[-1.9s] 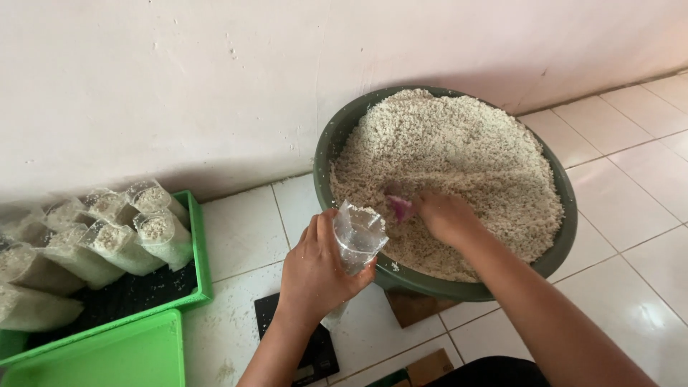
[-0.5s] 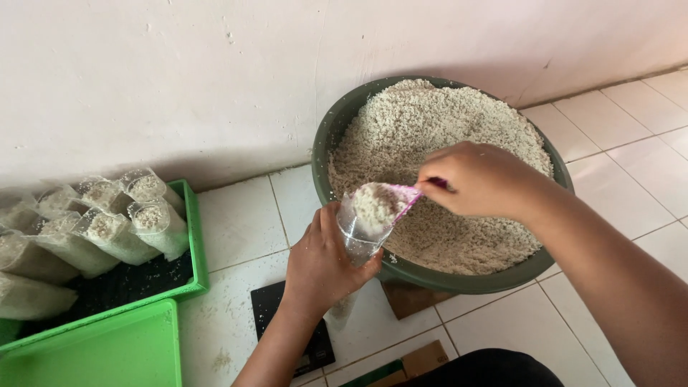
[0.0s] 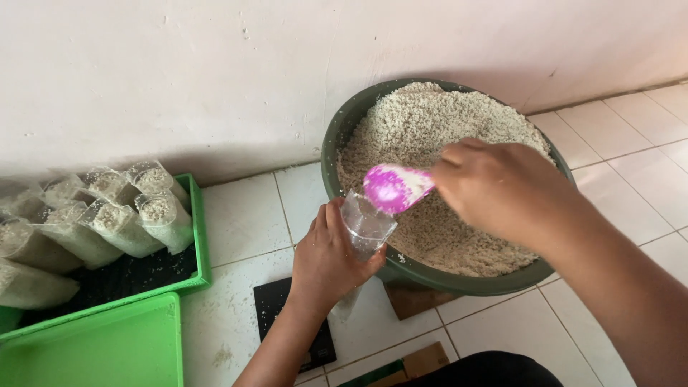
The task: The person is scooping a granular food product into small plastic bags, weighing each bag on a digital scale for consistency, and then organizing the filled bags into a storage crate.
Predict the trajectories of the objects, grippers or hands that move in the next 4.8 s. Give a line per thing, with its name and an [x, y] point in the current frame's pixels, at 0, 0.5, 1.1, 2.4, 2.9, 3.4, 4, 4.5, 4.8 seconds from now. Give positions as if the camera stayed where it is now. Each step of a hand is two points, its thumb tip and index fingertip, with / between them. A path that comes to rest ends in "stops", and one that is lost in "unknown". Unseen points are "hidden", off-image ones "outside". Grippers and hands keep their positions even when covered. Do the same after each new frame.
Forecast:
purple plastic spoon: [412, 184] [455, 196] [424, 215] [432, 227] [451, 184] [420, 194] [419, 177] [457, 196] [453, 256]
right hand: [452, 172]/[453, 172] [485, 215]/[479, 208] [450, 232]/[446, 223] [456, 222]/[454, 227] [480, 183]/[475, 188] [452, 189]/[449, 194] [462, 167]/[470, 175] [487, 216]/[482, 206] [476, 287]/[476, 273]

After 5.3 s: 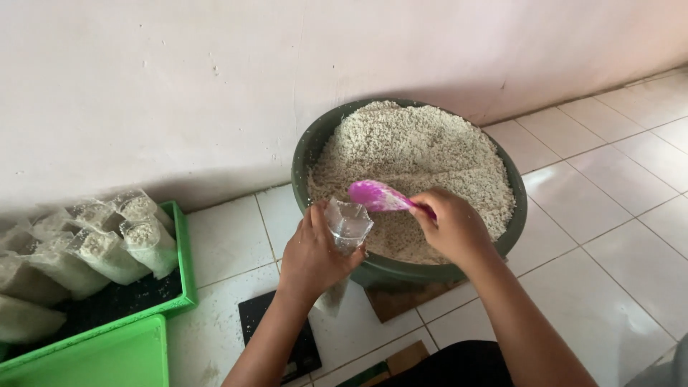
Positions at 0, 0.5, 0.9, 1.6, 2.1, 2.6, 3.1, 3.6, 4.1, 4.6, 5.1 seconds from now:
purple plastic spoon: [392, 200] [420, 225] [401, 240] [414, 234] stops
small clear plastic bag of grains: [344, 245] [337, 247] [274, 301] [219, 338] [145, 350] [149, 332] [149, 340] [163, 334] [256, 337] [265, 331] [277, 318]
left hand: [363, 250]/[324, 206] [363, 254]/[321, 208] [311, 287]/[263, 235] [262, 319]/[228, 273] [187, 290]/[172, 276] [161, 295]/[171, 292] [165, 306]/[157, 300] [175, 313]/[175, 314] [248, 337]/[250, 340] [270, 306]/[250, 307] [295, 312]/[295, 295]
right hand: [418, 212]/[414, 205] [440, 226]/[442, 229] [407, 221]/[409, 214] [257, 310]/[258, 312] [193, 338]/[190, 329] [185, 322]/[189, 323] [193, 330]/[194, 323] [239, 304]/[233, 309] [312, 319]/[307, 323] [312, 321]/[306, 314] [452, 223]/[451, 216]

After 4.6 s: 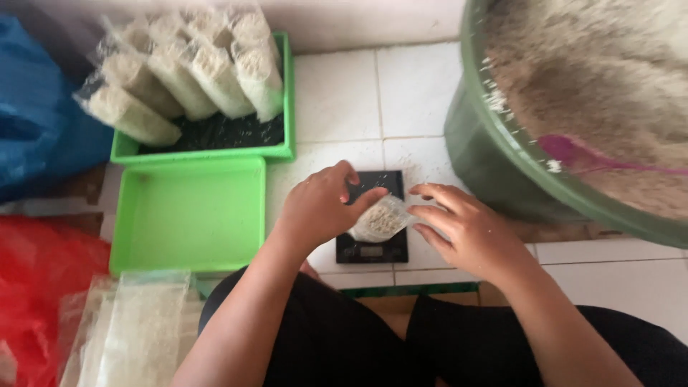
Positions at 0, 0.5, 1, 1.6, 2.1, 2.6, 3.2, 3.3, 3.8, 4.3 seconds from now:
purple plastic spoon: [598, 160] [598, 160] [557, 161] [567, 151] [598, 146] [554, 161] [426, 193] [427, 194] [421, 193] [420, 196]
small clear plastic bag of grains: [377, 220] [403, 214] [403, 214] [403, 214] [403, 214] [375, 233] [371, 225] stops
left hand: [378, 194]/[351, 188] [414, 212]/[422, 192] [469, 189]/[506, 153] [476, 187]/[508, 146] [470, 185]/[475, 145] [359, 209]/[352, 199] [361, 214]/[349, 209] [356, 214]/[346, 208] [349, 206]/[343, 204] [347, 204]/[345, 203]
right hand: [419, 224]/[413, 214] [677, 161]/[680, 150] [598, 165]/[600, 168] [602, 156]/[589, 165] [634, 162]/[620, 164] [610, 179]/[591, 180] [459, 207]/[454, 207] [458, 208]/[453, 207] [451, 206]/[445, 203] [449, 206]/[445, 203]

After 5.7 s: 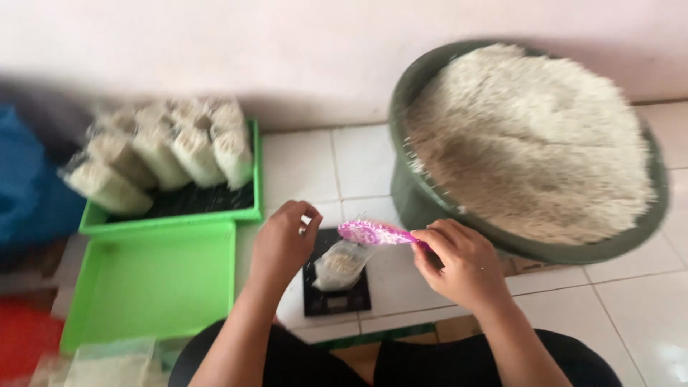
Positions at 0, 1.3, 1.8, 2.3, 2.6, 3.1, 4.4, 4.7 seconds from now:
purple plastic spoon: [388, 234] [501, 194] [507, 176] [388, 228] [375, 235] [360, 241] [518, 155] [523, 158]
small clear plastic bag of grains: [341, 266] [341, 266] [341, 266] [331, 263] [333, 267] [328, 264] [330, 250] [330, 250]
left hand: [318, 224]/[314, 222] [422, 199]/[447, 159] [354, 216]/[364, 180] [317, 250]/[310, 240] [316, 260]/[307, 255] [308, 251]/[306, 255] [361, 217]/[370, 202] [410, 198]/[421, 172]
right hand: [415, 243]/[413, 239] [537, 192]/[528, 188] [541, 183]/[532, 181] [419, 238]/[413, 232] [401, 246]/[397, 238] [394, 245]/[388, 241] [547, 178]/[546, 167] [544, 171]/[512, 152]

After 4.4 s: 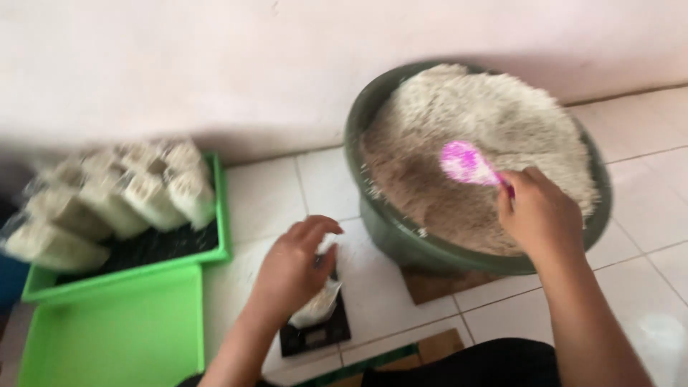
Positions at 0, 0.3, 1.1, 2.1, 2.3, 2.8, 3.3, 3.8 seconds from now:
purple plastic spoon: [478, 171] [484, 172] [546, 105] [438, 108] [438, 165] [452, 140] [467, 181] [478, 206]
left hand: [330, 254]/[337, 237] [379, 228]/[385, 201] [373, 232]/[386, 198] [377, 227]/[388, 195] [375, 228]/[384, 198] stops
right hand: [508, 191]/[506, 180] [505, 182]/[473, 166] [574, 112]/[577, 116] [462, 113]/[453, 104] [476, 156]/[467, 158] [484, 150]/[480, 138] [494, 176]/[488, 181] [501, 203]/[492, 208]

